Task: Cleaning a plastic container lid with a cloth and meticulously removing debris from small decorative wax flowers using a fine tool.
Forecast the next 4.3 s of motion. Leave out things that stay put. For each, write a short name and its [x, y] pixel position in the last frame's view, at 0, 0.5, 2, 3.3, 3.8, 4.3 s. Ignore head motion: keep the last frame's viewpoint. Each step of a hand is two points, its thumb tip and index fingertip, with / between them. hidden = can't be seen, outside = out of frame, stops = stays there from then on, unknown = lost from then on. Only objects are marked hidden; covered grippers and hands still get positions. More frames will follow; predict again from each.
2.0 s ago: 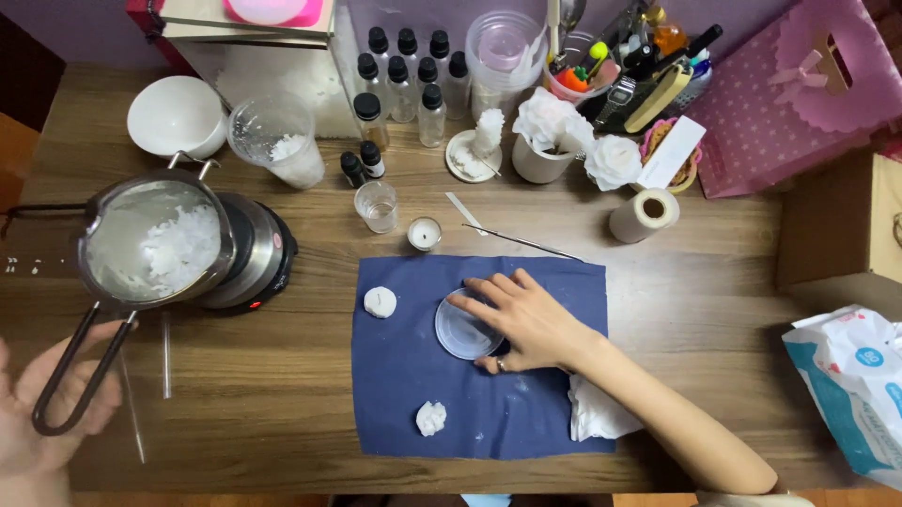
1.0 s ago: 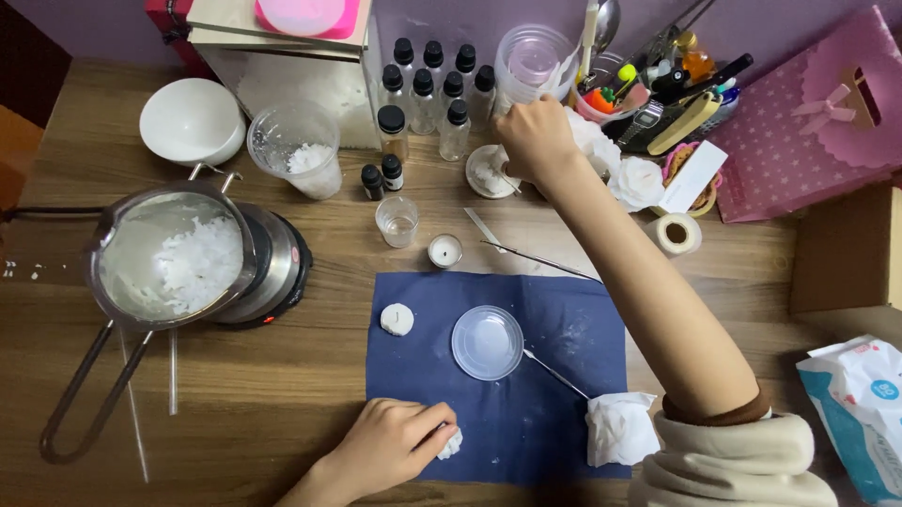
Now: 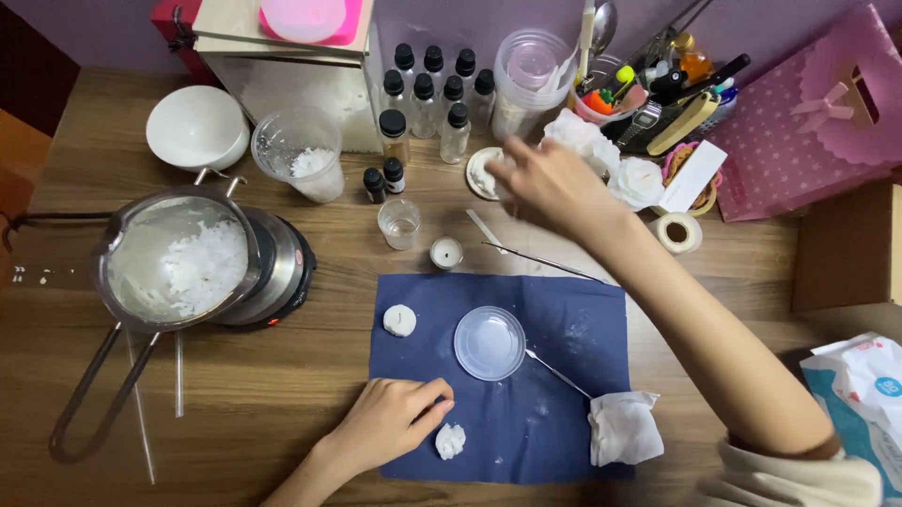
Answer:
stack of white wax flowers: hidden [544, 306] hidden hidden hidden [557, 227]
left hand: [448, 403]/[442, 407] [472, 400]/[462, 402] [455, 385]/[450, 390] [452, 380]/[444, 387] [468, 370]/[472, 362] [457, 349]/[466, 322]
right hand: [501, 187]/[498, 172] [549, 306]/[543, 299] [507, 224]/[521, 201] [488, 197]/[503, 183] [506, 218]/[506, 201] [481, 334]/[477, 324]

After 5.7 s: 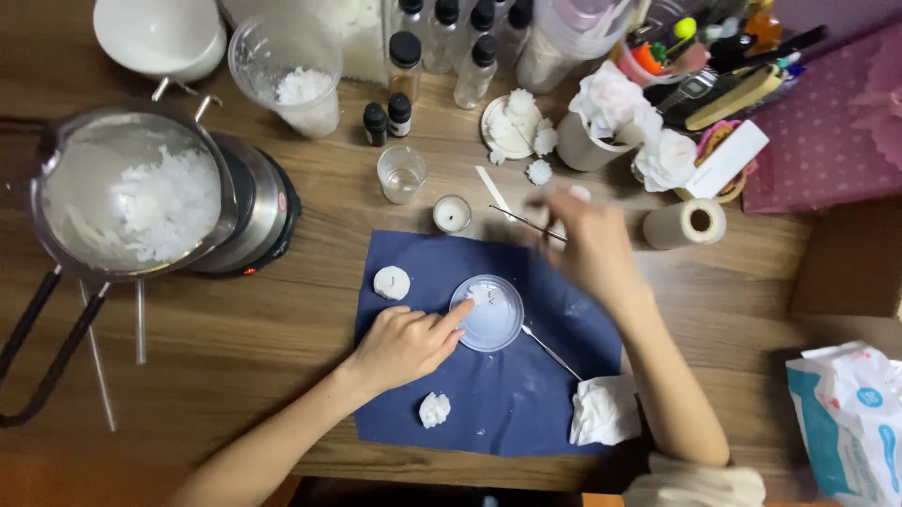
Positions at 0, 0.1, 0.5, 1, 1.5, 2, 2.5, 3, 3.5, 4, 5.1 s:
left hand: [459, 331]/[477, 300] [459, 333]/[476, 303] [453, 332]/[470, 302] [454, 328]/[461, 308] [454, 333]/[470, 304] [454, 329]/[467, 305] [454, 329]/[468, 305] [453, 329]/[468, 307] [454, 330]/[469, 310] [456, 332]/[469, 313] [455, 337]/[478, 316]
right hand: [516, 233]/[529, 213] [517, 186]/[527, 161] [502, 151]/[490, 117] [504, 135]/[496, 126] [526, 280]/[515, 263] [496, 336]/[495, 315] [480, 347]/[484, 335] [482, 329]/[484, 319] [506, 276]/[504, 258] [515, 165]/[496, 159] [493, 318]/[504, 317]

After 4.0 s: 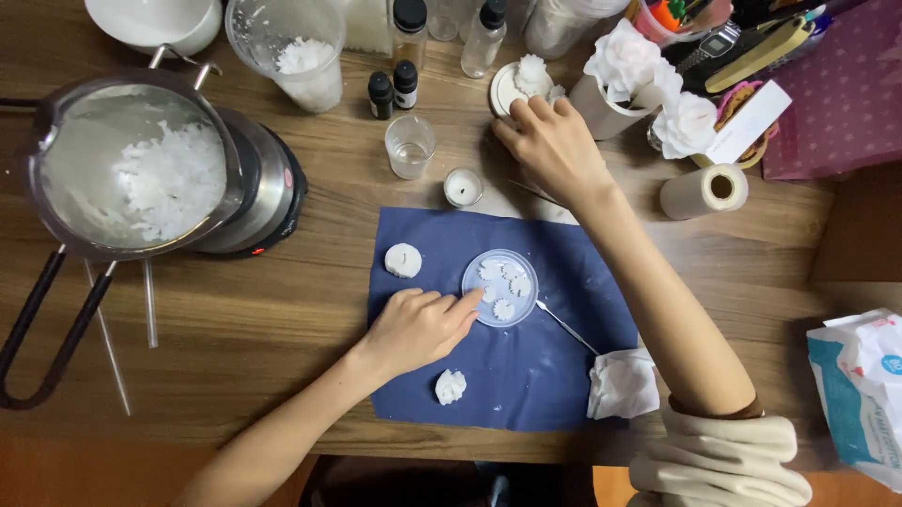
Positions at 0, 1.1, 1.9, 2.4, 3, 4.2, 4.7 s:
clear round plastic lid: [499, 287] [499, 288] [501, 289] [503, 289] [503, 291] [513, 294] [515, 296]
left hand: [471, 311]/[484, 292] [470, 316]/[493, 294] [473, 317]/[497, 291] [494, 327]/[506, 289] [487, 324]/[490, 278] [475, 287]/[463, 285] [477, 277]/[477, 301]
right hand: [527, 138]/[507, 132] [509, 296]/[521, 294] [530, 299]/[532, 305] [552, 296]/[539, 296] [549, 292]/[542, 285] [536, 267]/[534, 266] [548, 263]/[538, 256]

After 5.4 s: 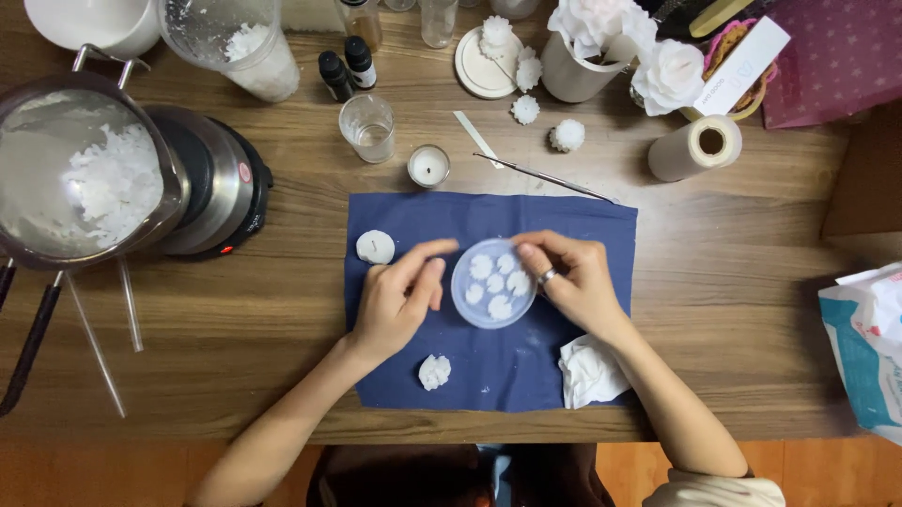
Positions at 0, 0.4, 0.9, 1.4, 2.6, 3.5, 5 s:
clear round plastic lid: [493, 283] [487, 272] [516, 288] [487, 319] [480, 276] [482, 285] [483, 285]
scalloped white wax flower: hidden hidden hidden [493, 229] [493, 229] [493, 229] [520, 249]
left hand: [437, 263]/[455, 265] [454, 281]/[473, 240] [515, 344]/[495, 249] [480, 328]/[497, 271] [481, 315]/[492, 253] [476, 297]/[473, 284] [475, 296]/[477, 282]
right hand: [521, 245]/[510, 242] [527, 245]/[511, 233] [509, 261]/[478, 255] [487, 312]/[471, 318] [551, 240]/[563, 221] [483, 304]/[483, 276] [521, 255]/[517, 250]

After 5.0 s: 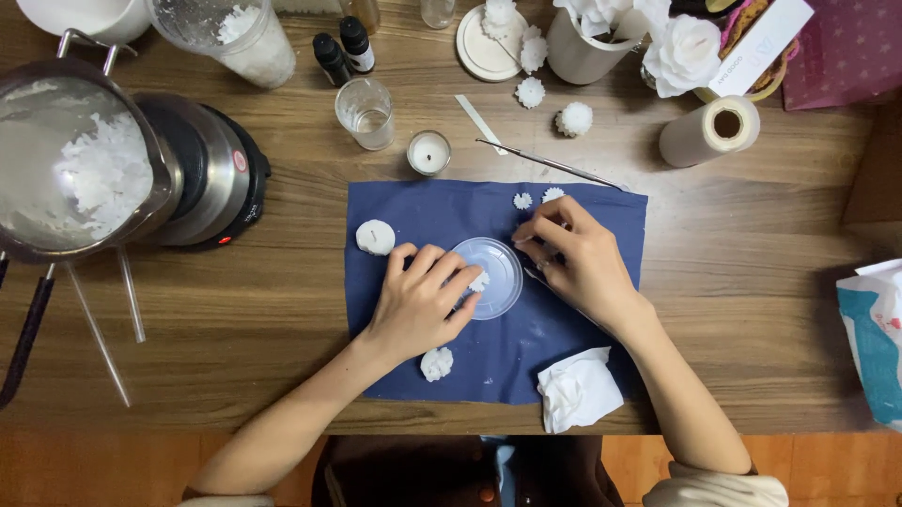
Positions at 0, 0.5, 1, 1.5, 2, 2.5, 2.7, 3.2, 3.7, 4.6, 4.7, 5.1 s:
clear round plastic lid: [483, 277] [481, 278] [481, 278] [483, 277] [480, 278] [482, 277] [481, 278] [481, 277] [481, 277] [457, 299] stops
steel melting pot with black handle: [66, 161] [66, 161] [66, 161] [66, 161] [66, 161] [66, 161] [66, 161] [66, 161] [66, 161] [66, 161] [68, 164] [80, 140]
scalloped white wax flower: [521, 241] [492, 272] stops
left hand: [476, 288]/[477, 275] [472, 280]/[466, 268] [474, 279]/[467, 264] [472, 279]/[468, 267] [470, 277]/[468, 266] [471, 281]/[472, 268] [470, 281]/[472, 269] [468, 278]/[474, 267] [469, 279]/[471, 266] outside outside outside
right hand: [523, 246]/[519, 242] [498, 282]/[501, 269] [497, 278]/[500, 266] [495, 287]/[492, 273] [493, 282]/[490, 267] [495, 286]/[487, 268] [494, 287]/[486, 270] [495, 282]/[488, 262] [492, 283]/[484, 259] [597, 270]/[612, 272] [579, 291]/[597, 291] [369, 285]/[397, 280]

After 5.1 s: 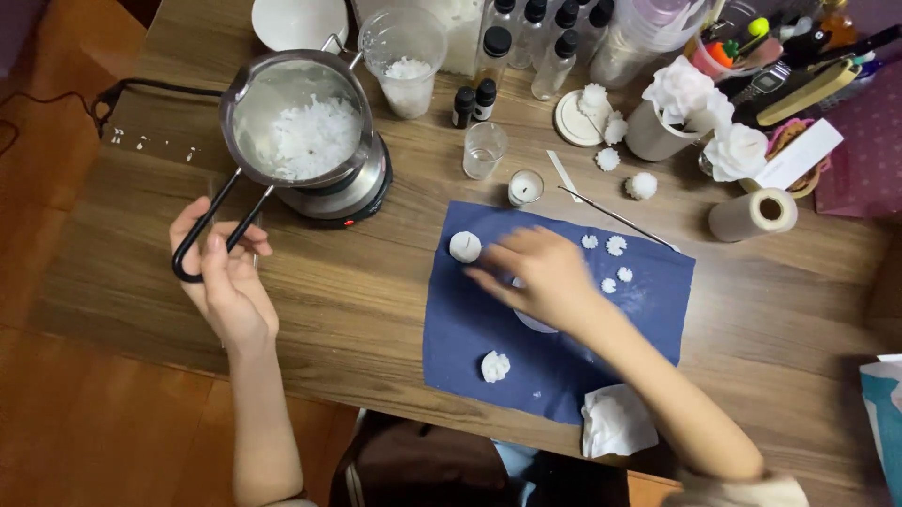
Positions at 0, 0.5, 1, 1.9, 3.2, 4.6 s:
clear round plastic lid: [537, 313] [537, 313] [537, 313] [537, 313] [567, 297] [560, 289]
small white wax flower: [609, 284] [609, 284] [609, 284] [609, 284] [609, 284] [559, 309]
left hand: [211, 238]/[204, 206] [289, 270]/[236, 218] [312, 267]/[264, 220] [240, 230]/[213, 195] [567, 299]/[574, 288] [549, 287]/[558, 275]
right hand: [472, 270]/[493, 271] [376, 222]/[391, 201] [391, 208]/[395, 203] [398, 215]/[397, 211] [607, 290]/[610, 275] [569, 309]/[568, 297]

